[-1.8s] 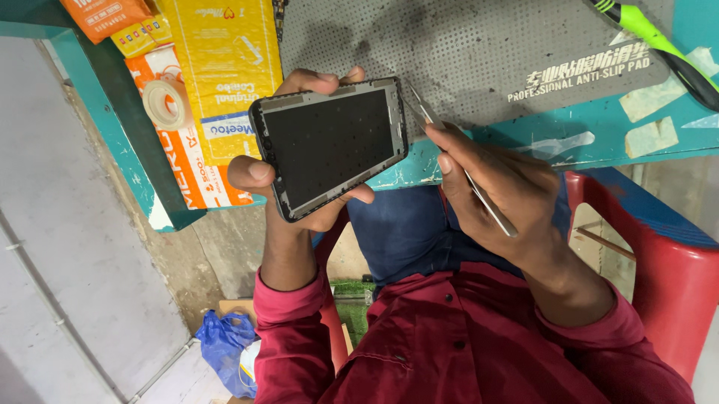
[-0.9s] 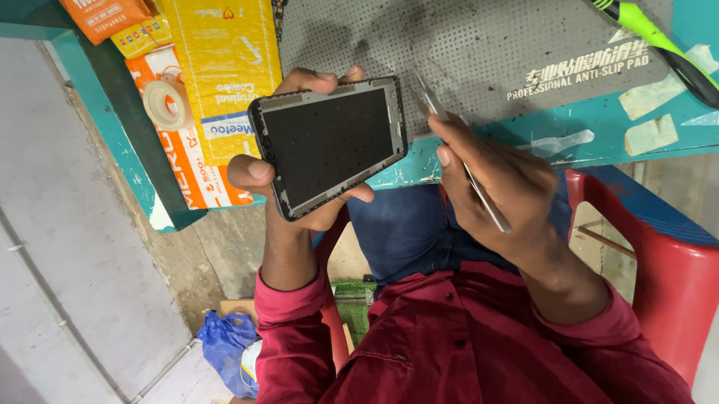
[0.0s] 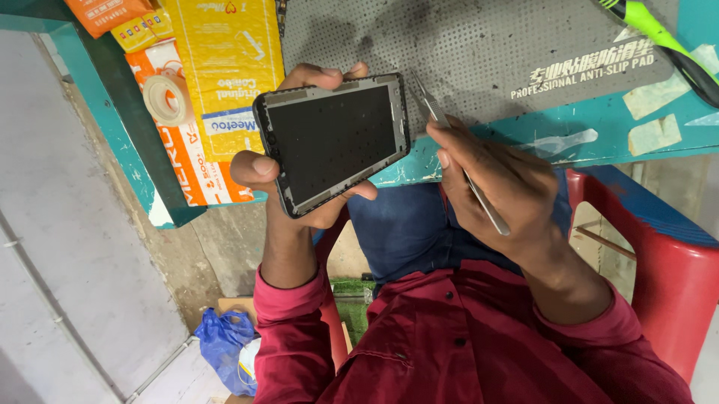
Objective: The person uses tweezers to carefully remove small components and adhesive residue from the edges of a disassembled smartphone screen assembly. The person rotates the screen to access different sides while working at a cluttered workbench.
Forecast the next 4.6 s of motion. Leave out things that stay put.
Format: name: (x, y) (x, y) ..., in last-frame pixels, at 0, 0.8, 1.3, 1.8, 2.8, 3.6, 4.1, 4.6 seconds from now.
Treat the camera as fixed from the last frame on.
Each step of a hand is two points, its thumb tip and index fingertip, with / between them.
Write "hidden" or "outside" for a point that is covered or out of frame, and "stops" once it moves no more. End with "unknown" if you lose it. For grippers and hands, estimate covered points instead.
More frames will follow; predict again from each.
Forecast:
metal tweezers: (464, 166) (459, 166) (459, 158) (461, 155) (457, 155) (466, 146) (466, 142) (469, 140)
left hand: (385, 193)/(294, 127) (383, 197)/(324, 108) (382, 192)/(311, 115) (350, 197)/(310, 90) (378, 194)/(279, 145) (379, 194)/(269, 153) stops
right hand: (443, 148)/(440, 126) (441, 150)/(435, 127) (436, 145)/(434, 117) (442, 145)/(440, 114) (436, 143)/(431, 113) (447, 135)/(437, 110) (446, 131)/(436, 110) (448, 132)/(440, 104)

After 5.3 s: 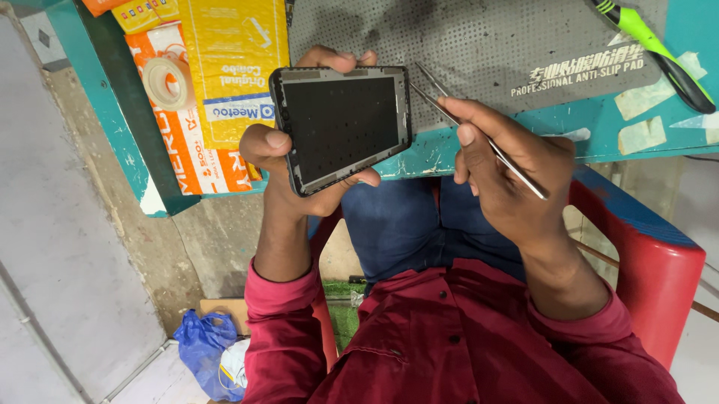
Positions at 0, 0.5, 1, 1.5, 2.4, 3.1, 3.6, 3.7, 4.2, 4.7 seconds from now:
black smartphone frame assembly: (340, 126) (341, 126) (341, 125) (341, 125) (339, 128) (321, 108) (315, 99) (316, 101) stops
metal tweezers: (479, 135) (479, 135) (480, 129) (478, 137) (474, 140) (474, 141) (475, 148) (473, 147) (467, 146) (460, 146)
left hand: (393, 181)/(291, 129) (394, 180)/(294, 129) (394, 179)/(293, 130) (394, 181)/(295, 129) (389, 189)/(287, 135) (356, 177)/(245, 106) (345, 160)/(236, 90) (349, 164)/(240, 100) (347, 159)/(234, 97) (353, 163)/(240, 98)
right hand: (460, 125)/(451, 100) (461, 125)/(451, 100) (464, 123)/(454, 94) (462, 127)/(453, 102) (457, 129)/(448, 105) (456, 132)/(449, 102) (456, 138)/(453, 109) (457, 139)/(452, 109) (448, 141)/(445, 108) (445, 144)/(439, 112)

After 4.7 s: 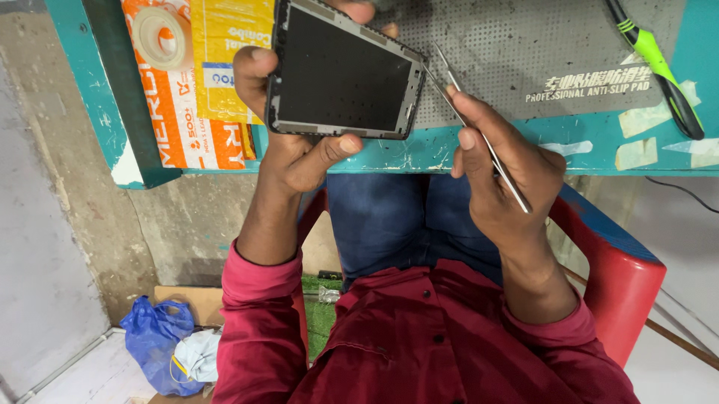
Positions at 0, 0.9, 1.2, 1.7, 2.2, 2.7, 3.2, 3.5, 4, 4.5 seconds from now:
black smartphone frame assembly: (343, 74) (346, 81) (365, 158) (396, 211) (421, 235) (420, 226) (375, 84) (366, 82) (363, 76) (361, 63)
metal tweezers: (477, 134) (488, 129) (472, 196) (471, 252) (487, 284) (482, 276) (476, 144) (472, 135) (475, 123) (474, 114)
left hand: (368, 141)/(270, 51) (371, 148)/(282, 70) (381, 206)/(327, 149) (408, 252)/(384, 196) (432, 278)/(420, 220) (431, 266)/(418, 208) (410, 151)/(338, 75) (405, 144)/(324, 76) (400, 137)/(320, 73) (401, 128)/(318, 57)
right hand: (462, 130)/(461, 97) (473, 119)/(466, 90) (455, 185)/(448, 163) (459, 246)/(450, 231) (478, 279)/(471, 263) (463, 268)/(473, 243) (459, 122)/(466, 106) (455, 110)/(461, 95) (455, 101)/(462, 81) (455, 94)/(462, 73)

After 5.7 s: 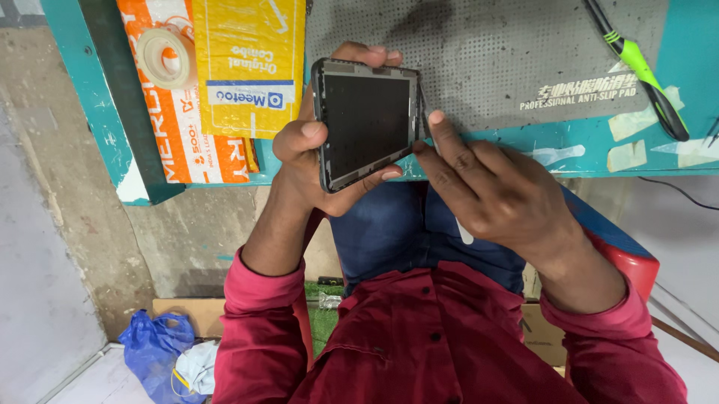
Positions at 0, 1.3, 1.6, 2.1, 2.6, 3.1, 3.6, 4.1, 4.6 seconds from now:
black smartphone frame assembly: (366, 121) (362, 129) (363, 128) (357, 126) (357, 129) (343, 113) (340, 114) (338, 114) (334, 109)
metal tweezers: (443, 168) (478, 150) (493, 143) (494, 133) (509, 55) (503, 63) (487, 63) (481, 67) (489, 72)
left hand: (407, 174)/(324, 123) (405, 183)/(317, 138) (404, 182)/(320, 138) (399, 178)/(317, 137) (392, 173)/(299, 133) (373, 150)/(263, 102) (374, 153)/(262, 109) (374, 156)/(264, 114) (361, 152)/(255, 107)
right hand: (447, 156)/(427, 144) (466, 131)/(453, 126) (475, 125)/(471, 114) (459, 106)/(472, 82) (469, 76)/(488, 53) (460, 78)/(482, 55) (462, 79)/(478, 54) (460, 78)/(476, 68) (461, 86)/(475, 70)

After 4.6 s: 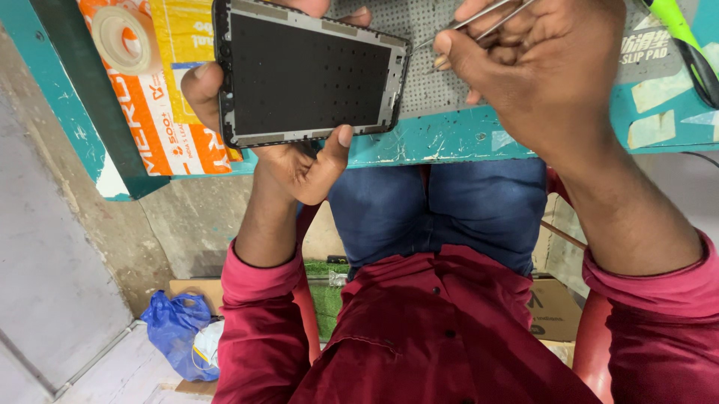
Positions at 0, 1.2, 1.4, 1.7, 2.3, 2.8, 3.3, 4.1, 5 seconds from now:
black smartphone frame assembly: (309, 74) (314, 72) (314, 73) (316, 74) (315, 74) (314, 78) (328, 76) (342, 80) (344, 78)
metal tweezers: (477, 20) (476, 24) (478, 24) (480, 28) (471, 27) (469, 25) (528, 126) (502, 125) (477, 115)
left hand: (347, 123)/(217, 72) (354, 126)/(246, 68) (358, 132)/(265, 68) (352, 130)/(298, 75) (353, 127)/(260, 69) (357, 127)/(243, 68) (383, 145)/(252, 76) (285, 110)/(335, 12) (277, 122)/(333, 12)
right hand: (447, 39)/(461, 19) (451, 41)/(464, 31) (454, 37)/(464, 32) (451, 43)/(464, 33) (451, 41)/(465, 35) (446, 33)/(455, 37) (455, 91)/(481, 76) (468, 106)/(483, 71) (461, 113)/(471, 76)

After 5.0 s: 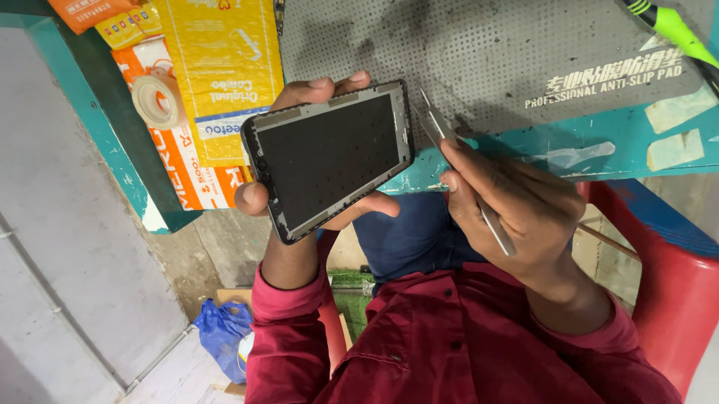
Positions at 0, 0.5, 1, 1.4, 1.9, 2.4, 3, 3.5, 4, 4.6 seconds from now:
left hand: (269, 208)/(318, 91) (317, 221)/(323, 85) (275, 205)/(321, 88) (267, 206)/(325, 90) (285, 207)/(318, 90) (323, 218)/(325, 91) (292, 210)/(323, 90) (318, 216)/(321, 90) (277, 207)/(329, 92) (353, 216)/(321, 86)
right hand: (451, 169)/(455, 141) (452, 170)/(454, 144) (454, 171)/(456, 144) (453, 168)/(453, 145) (450, 161)/(447, 138) (456, 170)/(454, 151) (450, 163)/(447, 151) (451, 166)/(448, 154) (456, 165)/(452, 154) (450, 161)/(452, 140)

